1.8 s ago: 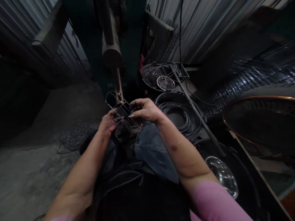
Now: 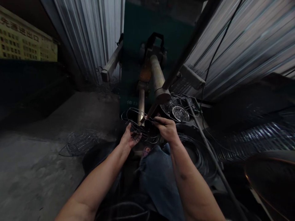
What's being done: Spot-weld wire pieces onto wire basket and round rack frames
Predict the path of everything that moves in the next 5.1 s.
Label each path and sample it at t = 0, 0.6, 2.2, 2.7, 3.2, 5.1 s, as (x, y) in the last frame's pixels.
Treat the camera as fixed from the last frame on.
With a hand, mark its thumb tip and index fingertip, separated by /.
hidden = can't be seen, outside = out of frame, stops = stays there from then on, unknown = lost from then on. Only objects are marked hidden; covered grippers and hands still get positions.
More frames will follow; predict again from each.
oval wire basket frame: (140, 125) (140, 126) hidden hidden (214, 181) hidden
right hand: (152, 122)/(151, 122) (151, 122)/(151, 120) outside unknown

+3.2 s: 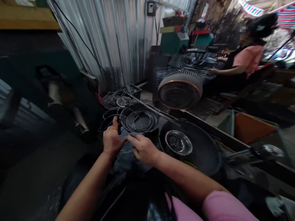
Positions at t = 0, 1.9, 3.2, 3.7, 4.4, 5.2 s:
round wire rack: hidden hidden hidden (44, 214) outside (82, 180)
left hand: (127, 133)/(115, 116) (116, 179)/(115, 162) outside unknown

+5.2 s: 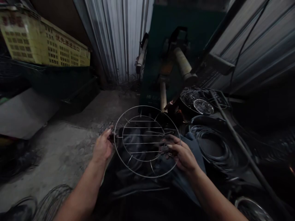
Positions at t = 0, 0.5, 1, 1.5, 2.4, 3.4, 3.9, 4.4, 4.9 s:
round wire rack: (147, 142) (149, 150) (146, 143) (142, 137) (152, 124) (158, 132) (164, 120) (163, 121) (152, 125)
left hand: (116, 131)/(115, 126) (151, 151)/(155, 149) unknown
right hand: (168, 146)/(165, 136) (170, 153)/(164, 140) unknown

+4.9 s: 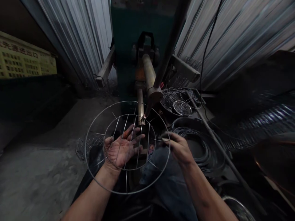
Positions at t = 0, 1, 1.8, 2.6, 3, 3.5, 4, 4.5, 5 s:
round wire rack: (127, 146) (122, 137) (124, 137) (119, 131) (120, 129) (123, 133) (122, 133) (122, 132) (123, 130)
left hand: (112, 136)/(134, 125) (110, 125)/(130, 118) (114, 135)/(132, 118) (110, 130)/(126, 112) (107, 123)/(125, 113) (128, 128)/(133, 115) (130, 128)/(127, 114) (129, 131)/(127, 112) (126, 135)/(129, 114)
right hand: (162, 141)/(161, 137) (149, 111)/(149, 112) (158, 125)/(159, 124) (150, 113)/(151, 113) (151, 114)/(152, 113) (159, 127)/(158, 126) (152, 114)/(151, 114) (152, 120)/(153, 116) (158, 134)/(159, 132)

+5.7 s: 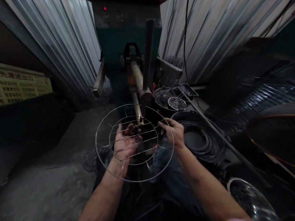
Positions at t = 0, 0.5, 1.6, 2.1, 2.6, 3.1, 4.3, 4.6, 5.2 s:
round wire rack: (135, 142) (135, 146) (126, 132) (126, 132) (127, 129) (128, 135) (128, 130) (125, 125) (124, 123)
left hand: (122, 125)/(132, 125) (122, 136)/(141, 130) (120, 135)/(135, 125) (122, 131)/(136, 124) (121, 131)/(136, 123) (132, 135)/(135, 122) (132, 132)/(130, 118) (130, 129)/(126, 117) (129, 127)/(125, 116)
right hand: (158, 122)/(159, 121) (148, 114)/(148, 113) (147, 113)/(148, 113) (145, 112)/(147, 112) (148, 115)/(148, 113) (151, 117)/(152, 116) (155, 121)/(156, 120) (148, 114)/(149, 113) (146, 113)/(147, 112)

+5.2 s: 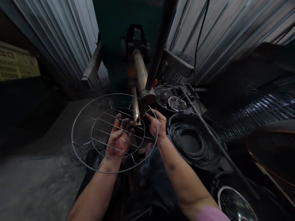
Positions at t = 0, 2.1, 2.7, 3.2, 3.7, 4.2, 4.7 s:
round wire rack: (116, 133) outside (64, 209) (70, 211) hidden hidden hidden
round wire rack: hidden (87, 155) (87, 155) (86, 155) (121, 175) (134, 181) (133, 180)
left hand: (123, 130)/(120, 116) (40, 213)/(41, 213) (87, 186)/(85, 180) (79, 151)/(78, 150) (85, 220)/outside (82, 180)/(92, 162) (87, 173)/(97, 157)
right hand: (144, 113)/(146, 112) (171, 154)/(176, 154) unknown

